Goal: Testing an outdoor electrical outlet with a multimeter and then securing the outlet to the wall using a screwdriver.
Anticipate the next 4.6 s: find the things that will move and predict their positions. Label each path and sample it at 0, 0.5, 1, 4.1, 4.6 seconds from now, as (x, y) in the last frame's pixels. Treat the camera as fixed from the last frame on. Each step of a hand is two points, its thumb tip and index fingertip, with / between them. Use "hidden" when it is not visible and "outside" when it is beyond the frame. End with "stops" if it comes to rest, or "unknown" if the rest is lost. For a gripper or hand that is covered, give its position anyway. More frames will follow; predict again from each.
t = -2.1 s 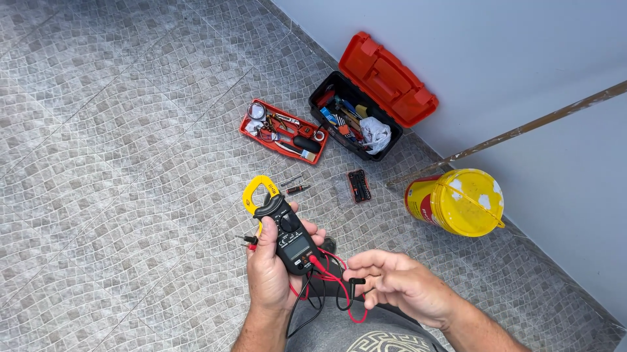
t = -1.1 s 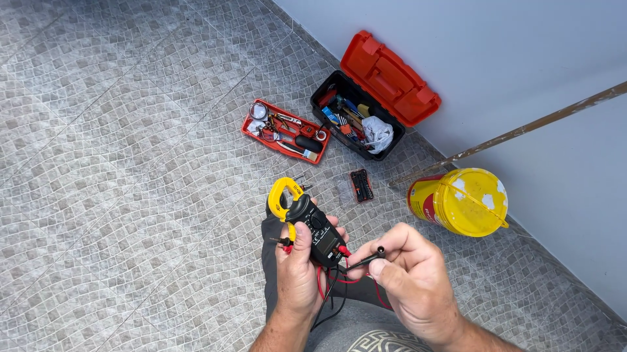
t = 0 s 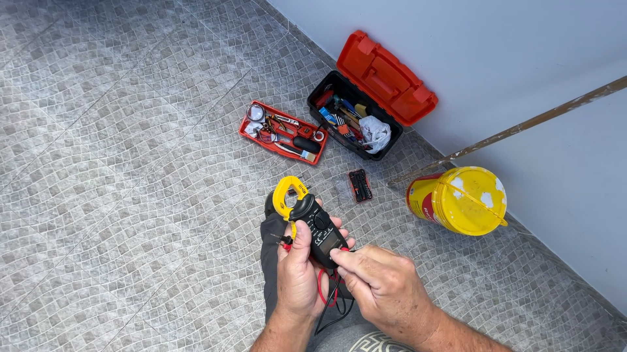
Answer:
black and yellow clamp multimeter with test leads: (315, 224) (322, 224) (290, 182) (338, 105) (338, 105)
left hand: (300, 223)/(318, 205) (306, 217)/(335, 211) (278, 178)/(307, 187) unknown
right hand: (341, 270)/(333, 256) (332, 273)/(336, 260) (300, 233)/(305, 200) (308, 203)/(309, 210) (310, 209)/(310, 214)

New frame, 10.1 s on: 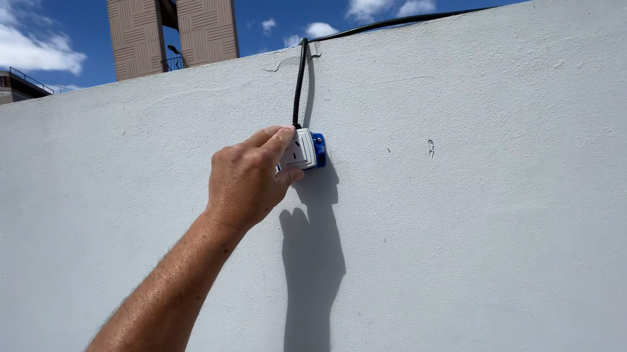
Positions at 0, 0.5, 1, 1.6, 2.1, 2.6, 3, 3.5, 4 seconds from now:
black and orange screwdriver: hidden hidden (525, 332) (346, 135) (343, 143) (348, 135) (342, 149) (346, 155) (339, 142)
left hand: (296, 172)/(290, 128) (297, 167)/(294, 128) (302, 169)/(299, 121) (308, 165)/(302, 119) (311, 164)/(305, 118) (311, 164)/(304, 116) (310, 163)/(301, 115) (314, 172)/(307, 126) (309, 160)/(301, 113)
right hand: (293, 218)/(305, 190) (443, 280)/(431, 259) (497, 333)/(475, 337) (338, 135)/(330, 134) (345, 135)/(331, 139) (340, 137)/(337, 138) (338, 136)/(335, 141) (351, 152)/(344, 148) (341, 136)/(337, 139)

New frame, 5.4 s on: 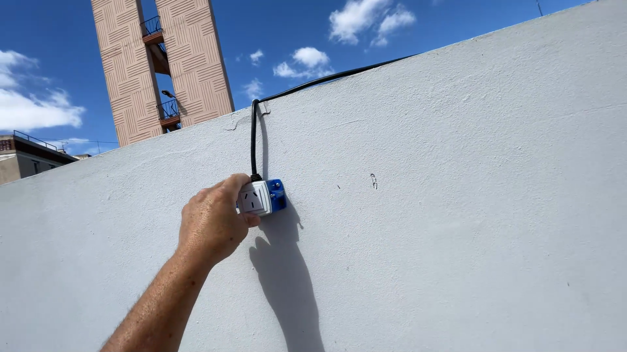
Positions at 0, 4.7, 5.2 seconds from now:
left hand: (255, 219)/(246, 182) outside (235, 293)/(187, 230)

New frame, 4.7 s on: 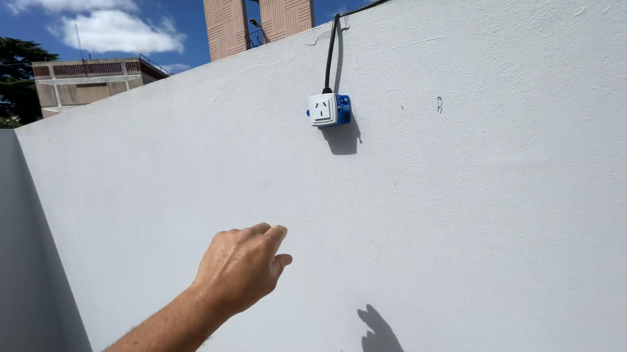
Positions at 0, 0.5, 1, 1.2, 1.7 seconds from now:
black and orange screwdriver: hidden (383, 110) (360, 92) (357, 91) (355, 99)
left hand: (287, 257)/(265, 257) (333, 133)/(311, 83) (334, 115)/(324, 78) stops

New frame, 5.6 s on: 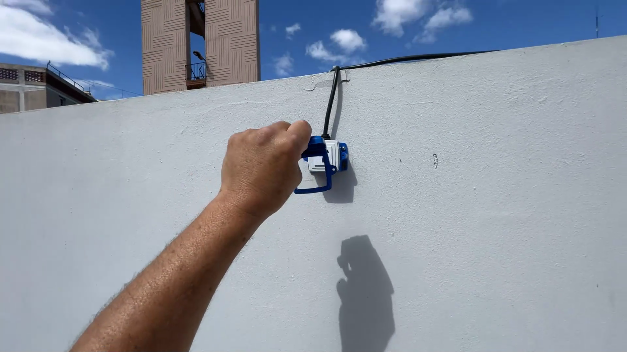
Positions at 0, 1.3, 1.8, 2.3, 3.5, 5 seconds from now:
black and orange screwdriver: hidden hidden (464, 258) (371, 149) (363, 141) (384, 136)
blue outlet cover with hinged lid: (313, 163) (333, 145) (332, 139) (339, 133) stops
left hand: (284, 148)/(296, 146) (316, 129)/(322, 127) (334, 134)/(310, 107) (336, 129)/(324, 130) (332, 130)/(323, 132) (338, 128)/(328, 130)

